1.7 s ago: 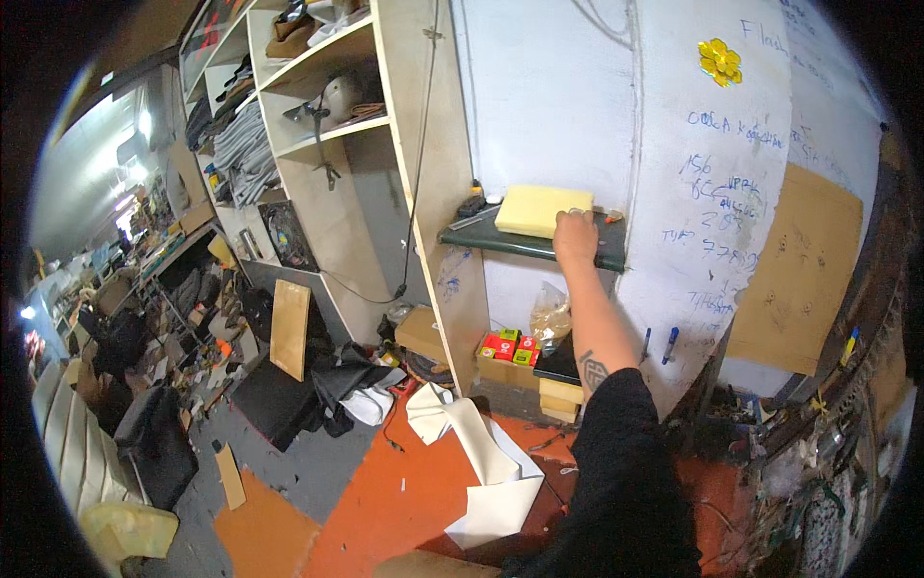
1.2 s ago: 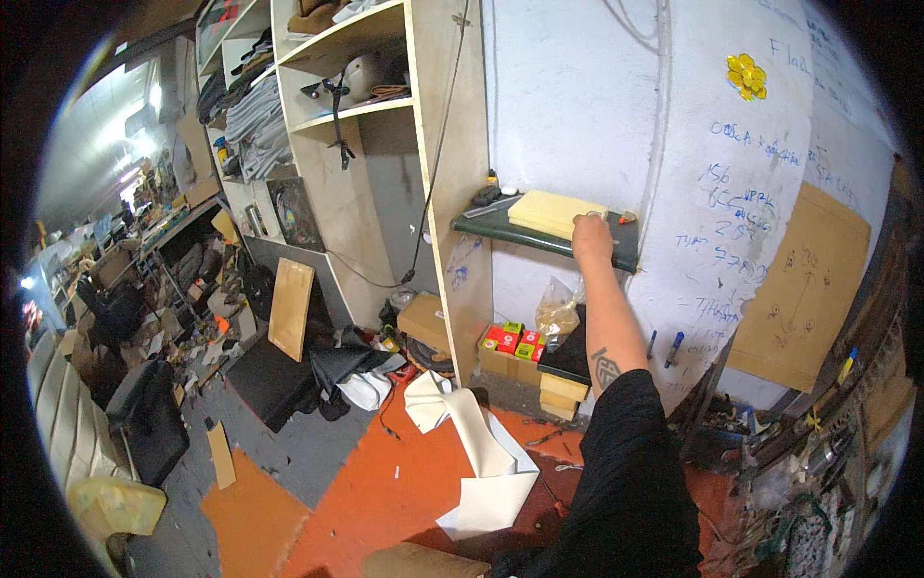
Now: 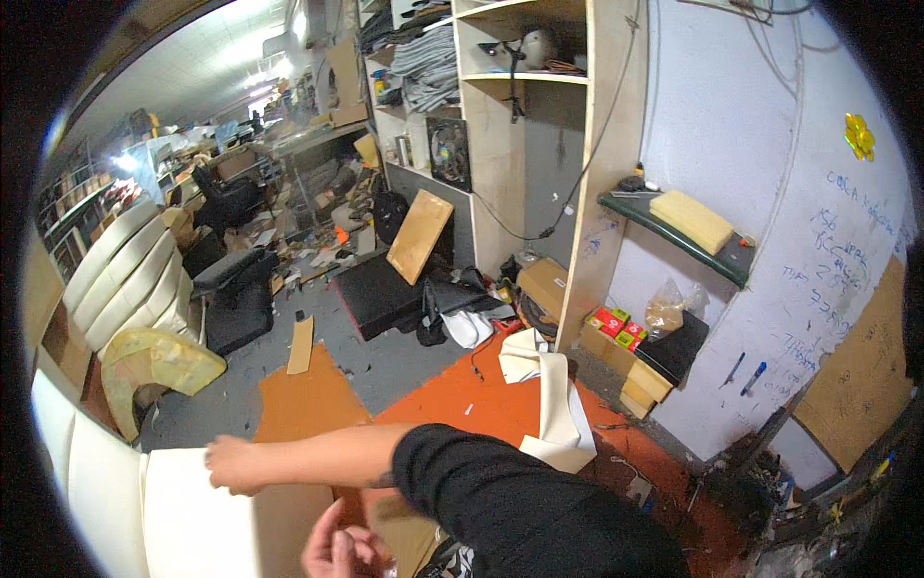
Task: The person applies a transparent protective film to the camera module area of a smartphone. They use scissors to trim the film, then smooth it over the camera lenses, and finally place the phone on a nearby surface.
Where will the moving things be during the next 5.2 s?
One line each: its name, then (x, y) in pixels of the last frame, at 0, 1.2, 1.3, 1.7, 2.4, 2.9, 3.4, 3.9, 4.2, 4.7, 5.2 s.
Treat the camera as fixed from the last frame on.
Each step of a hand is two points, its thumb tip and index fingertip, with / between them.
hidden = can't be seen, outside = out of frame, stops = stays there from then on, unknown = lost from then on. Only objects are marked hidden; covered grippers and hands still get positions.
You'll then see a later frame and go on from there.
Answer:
brown leather wallet: (566, 66) (566, 66) (566, 66) hidden hidden hidden (550, 41) (591, 0) (604, 26) (625, 17) (620, 17)
left hand: (333, 531)/(331, 505) (256, 481)/(240, 472) (276, 429)/(265, 421) (395, 374)/(384, 381) (415, 307)/(407, 317) (584, 109)/(565, 100) (538, 65)/(536, 76) (571, 57)/(588, 78) (599, 80)/(605, 109) (600, 62)/(623, 82) (602, 58)/(614, 79)
right hand: (239, 493)/(232, 485) (557, 508)/(557, 509) (631, 428)/(629, 427) (728, 285)/(729, 287) (724, 314)/(725, 318) (753, 341)/(758, 351) (707, 181)/(713, 191) (631, 40)/(639, 35) (634, 72)/(642, 72) (662, 74)/(670, 79) (651, 79)/(660, 80)

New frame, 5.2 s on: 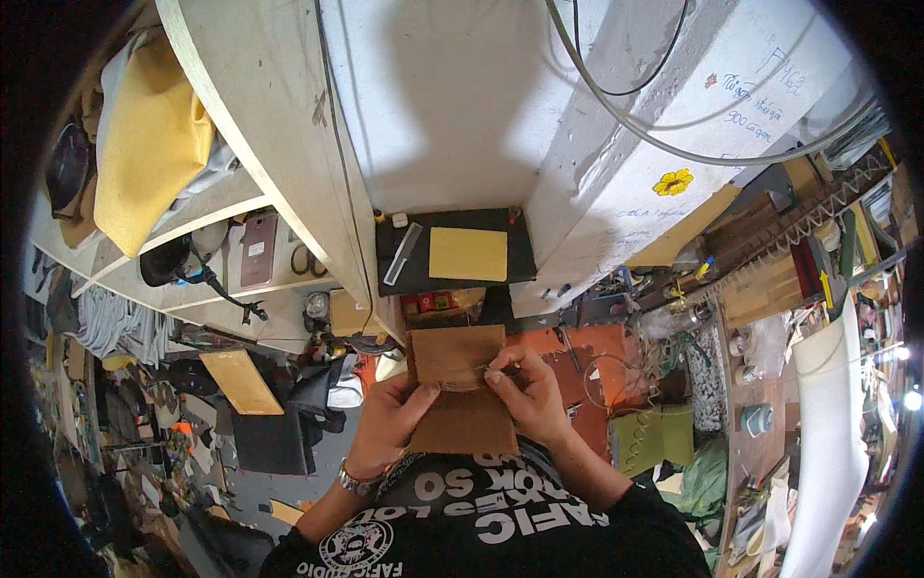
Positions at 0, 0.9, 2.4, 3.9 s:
brown leather wallet: (461, 389) (462, 416) (417, 360) (428, 389)
left hand: (433, 388)/(444, 380) (437, 386)/(453, 383) (354, 351)/(392, 332) (376, 399)/(390, 378)
right hand: (488, 379)/(493, 370) (487, 395)/(484, 387) (482, 401)/(479, 394) (469, 466)/(462, 448)

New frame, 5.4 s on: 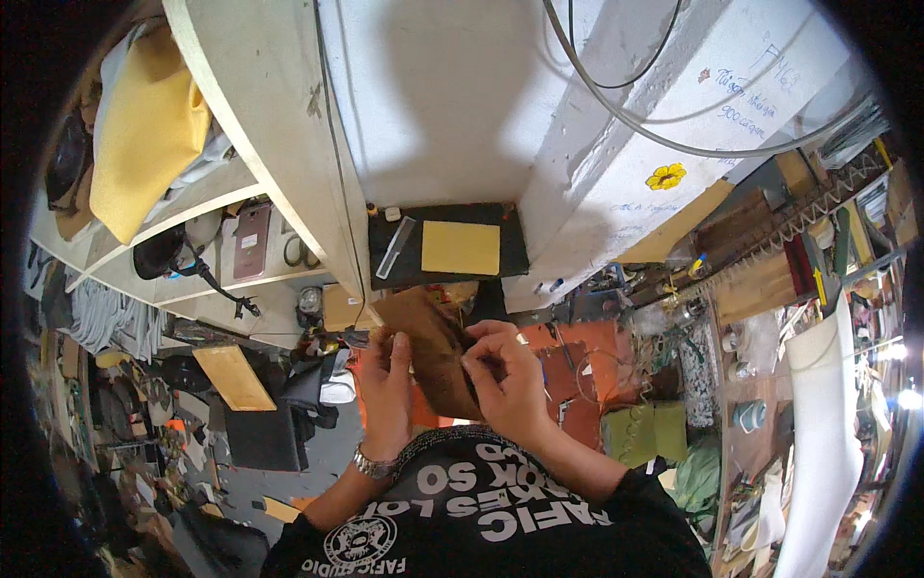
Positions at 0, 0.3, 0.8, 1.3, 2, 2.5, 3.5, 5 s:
brown leather wallet: (433, 354) (422, 362) (446, 367) (438, 352) (434, 349) (411, 338) (423, 362) (431, 363)
left hand: (404, 340)/(393, 322) (443, 363)/(429, 333) (411, 384)/(398, 317) (406, 354)/(402, 330) (410, 362)/(404, 341) (394, 355)/(386, 329) (415, 377)/(383, 327) (402, 358)/(410, 327)
right hand: (473, 360)/(476, 352) (462, 367)/(469, 357) (497, 338)/(507, 333) (497, 336)/(506, 327) (457, 356)/(456, 339) (438, 381)/(434, 366) (460, 426)/(461, 414) (455, 407)/(454, 398)

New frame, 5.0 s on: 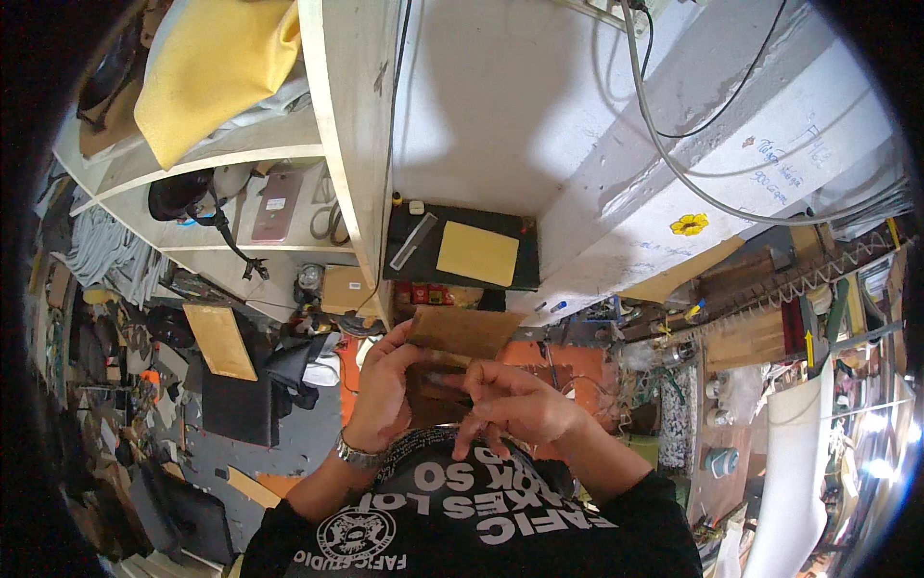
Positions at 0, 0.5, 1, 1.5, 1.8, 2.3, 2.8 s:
brown leather wallet: (453, 361) (453, 354) (444, 325) (443, 332) (444, 332) (465, 341) (458, 341)
left hand: (423, 351)/(434, 322) (420, 343)/(428, 320) (411, 333)/(424, 318) (414, 334)/(426, 320) (408, 332)/(425, 324) (432, 344)/(444, 336) (425, 340)/(444, 338)
right hand: (475, 407)/(473, 399) (498, 414)/(497, 397) (463, 377)/(466, 366) (464, 377)/(470, 367) (468, 380)/(471, 366) (473, 382)/(476, 369) (483, 374)/(485, 365)

